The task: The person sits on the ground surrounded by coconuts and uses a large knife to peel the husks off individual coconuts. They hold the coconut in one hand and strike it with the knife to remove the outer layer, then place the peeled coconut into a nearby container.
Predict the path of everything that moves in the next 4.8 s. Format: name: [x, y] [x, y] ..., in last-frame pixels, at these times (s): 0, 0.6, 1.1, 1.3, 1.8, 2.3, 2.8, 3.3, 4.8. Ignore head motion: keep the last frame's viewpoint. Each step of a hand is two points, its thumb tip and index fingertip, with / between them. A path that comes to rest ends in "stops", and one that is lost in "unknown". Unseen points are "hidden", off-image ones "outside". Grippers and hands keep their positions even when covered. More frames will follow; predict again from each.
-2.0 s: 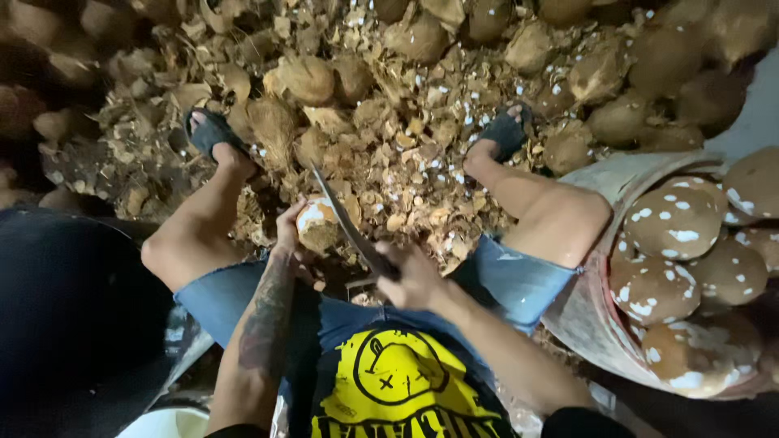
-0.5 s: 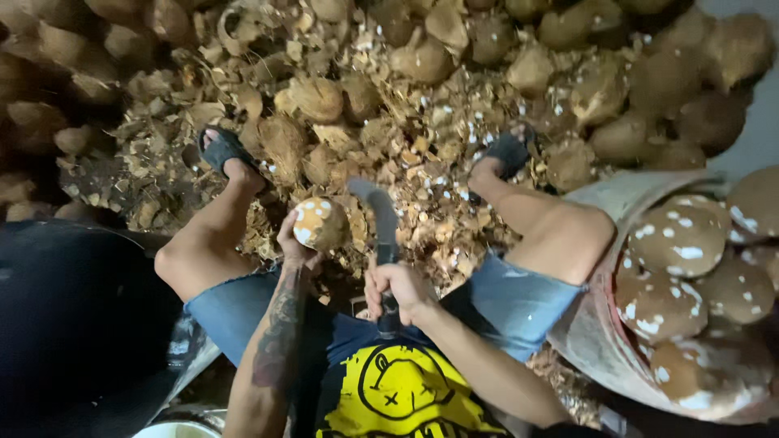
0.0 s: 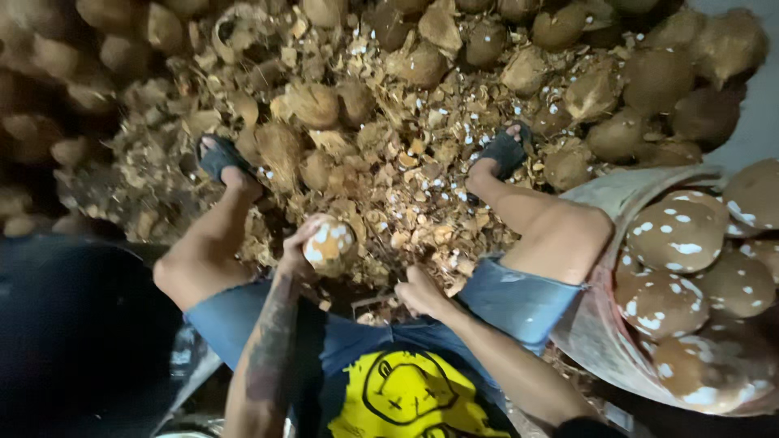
small brown coconut with white patches: [329, 246] [329, 239] [320, 226] [318, 231] [318, 231] stops
large curved knife with dark handle: [392, 262] [369, 260] [456, 316] [401, 273] [368, 260] [357, 257] [439, 301] [397, 247] [359, 280]
left hand: [313, 218]/[329, 220] [315, 216]/[333, 219] [301, 206]/[320, 205] [289, 217]/[317, 208] [303, 212]/[322, 214] [310, 213]/[330, 218] [309, 213]/[325, 215] [302, 213]/[325, 218] [311, 211]/[326, 218]
right hand: [392, 295]/[401, 301] [383, 308]/[390, 304] [372, 304]/[371, 283] [386, 295]/[393, 312] [375, 293]/[380, 295] [384, 306]/[389, 292] [384, 299]/[390, 307] [394, 277]/[396, 284] [384, 305]/[385, 287]

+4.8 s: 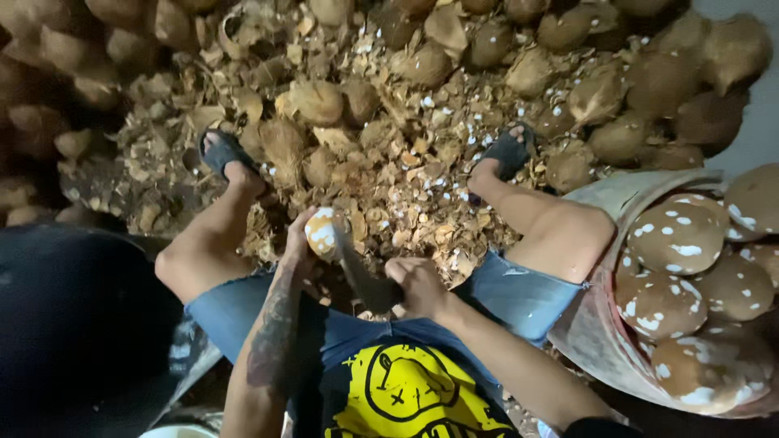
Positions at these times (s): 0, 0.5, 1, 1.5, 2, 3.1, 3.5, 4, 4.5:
large curved knife with dark handle: [363, 277] [353, 266] [423, 315] [384, 280] [382, 237] [374, 239] [378, 270] [354, 251] [419, 298]
left hand: [316, 208]/[331, 215] [317, 210]/[333, 217] [313, 209]/[325, 215] [308, 207]/[325, 211] [296, 210]/[315, 210] [293, 208]/[316, 204] [294, 214]/[314, 210] [295, 209]/[316, 208] [300, 212]/[321, 213]
right hand: [388, 302]/[388, 285] [387, 304]/[378, 280] [375, 288]/[369, 275] [374, 304]/[383, 304] [385, 277]/[392, 283] [382, 287]/[391, 292] [374, 290]/[384, 285] [379, 294]/[379, 292] [368, 290]/[379, 299]

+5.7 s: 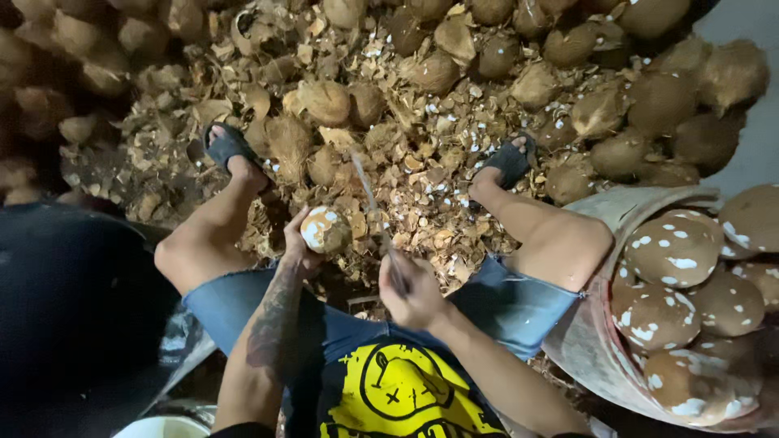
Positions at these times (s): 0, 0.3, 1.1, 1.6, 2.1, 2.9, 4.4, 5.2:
small brown coconut with white patches: [325, 231] [332, 237] [321, 218] [321, 217] [321, 221] [317, 219] [325, 229] [312, 214]
large curved knife with dark handle: [381, 231] [393, 266] [373, 256] [365, 255] [375, 266] [381, 231] [384, 260] [393, 218]
left hand: [309, 212]/[328, 216] [316, 213]/[335, 218] [302, 207]/[321, 203] [305, 208]/[323, 206] [310, 210]/[323, 202] [286, 211]/[317, 200] [310, 210]/[329, 217] [286, 203]/[316, 204]
right hand: [379, 292]/[387, 298] [388, 299]/[394, 293] [385, 310]/[396, 336] [384, 307]/[390, 307] [386, 342]/[392, 346] [377, 285]/[387, 299] [386, 302]/[392, 300] [378, 280]/[378, 300]

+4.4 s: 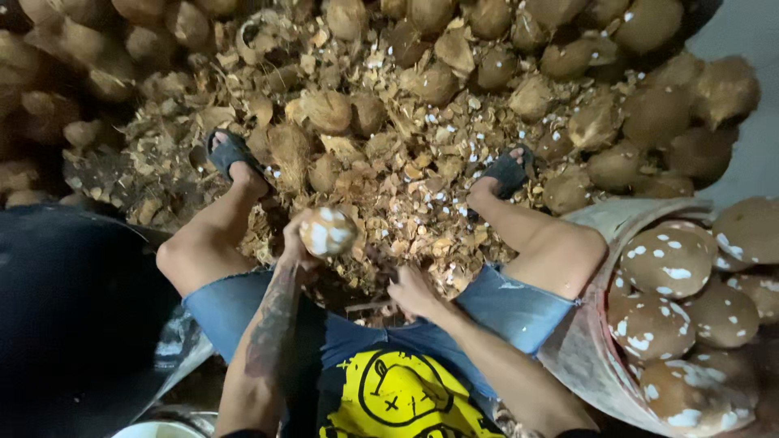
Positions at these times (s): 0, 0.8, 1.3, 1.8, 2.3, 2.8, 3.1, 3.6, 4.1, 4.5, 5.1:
small brown coconut with white patches: [327, 232] [315, 217] [322, 230] [321, 230] [326, 225] [323, 225] [327, 225] [308, 215] [330, 225] stops
large curved knife with dark handle: [385, 264] [394, 221] [390, 253] [372, 261] [378, 253] [471, 339] [374, 259] [380, 269] [367, 250] [383, 272] [365, 284]
left hand: [313, 213]/[331, 221] [289, 206]/[318, 208] [297, 209]/[320, 209] [299, 211]/[315, 208] [310, 214]/[330, 210] [303, 209]/[322, 208] [309, 219]/[331, 209] [281, 204]/[316, 196] [318, 208]/[337, 211] [304, 211]/[327, 212] [313, 212]/[329, 211]
right hand: [386, 306]/[392, 303] [378, 283]/[378, 302] [390, 293]/[397, 296] [384, 301]/[380, 302] [380, 313]/[388, 317] [398, 321]/[407, 329] [387, 305]/[392, 308] [386, 320]/[398, 326] [374, 294]/[380, 287] [370, 308]/[380, 308] [381, 325]/[369, 278]

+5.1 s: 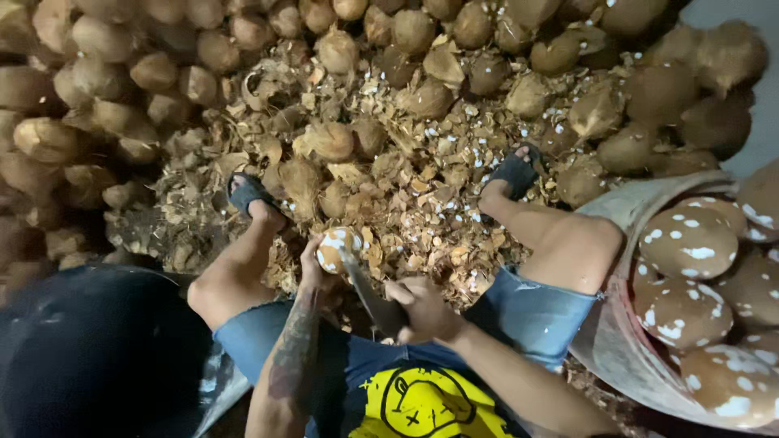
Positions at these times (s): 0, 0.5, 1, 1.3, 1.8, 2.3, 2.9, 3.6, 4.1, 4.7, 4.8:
large curved knife with dark handle: [375, 298] [378, 285] [360, 281] [373, 279] [366, 277] [387, 265] [377, 271] [387, 263] [376, 268] [378, 275] [382, 272]
right hand: [393, 338]/[379, 293] [399, 311]/[393, 289] [387, 316]/[386, 280] [392, 314]/[390, 294] [397, 313]/[393, 291] [397, 311]/[401, 304] [397, 308]/[396, 293] [388, 303]/[401, 300] [388, 304]/[394, 296] [386, 310]/[394, 310] [390, 307]/[399, 305]

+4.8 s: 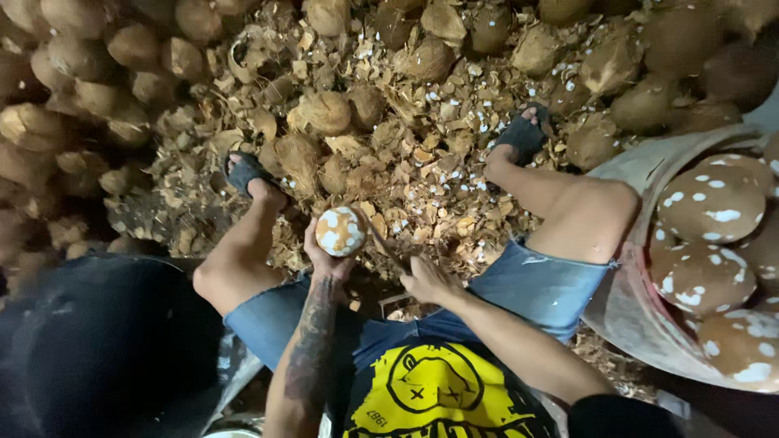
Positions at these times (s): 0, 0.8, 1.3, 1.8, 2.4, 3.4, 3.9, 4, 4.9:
small brown coconut with white patches: [340, 230] [342, 230] [335, 236] [340, 232] [347, 198] outside outside outside outside
large curved knife with dark handle: [387, 249] [412, 220] [415, 183] [413, 178] [408, 162] hidden hidden hidden hidden
left hand: [314, 220]/[339, 219] [318, 218]/[339, 217] [312, 224]/[332, 223] [315, 219]/[335, 220] [304, 187]/[337, 192] outside outside outside outside
right hand: [397, 284]/[406, 281] [404, 261]/[411, 256] [401, 214]/[416, 213] [404, 210]/[411, 209] [347, 190]/[348, 177] outside outside outside outside

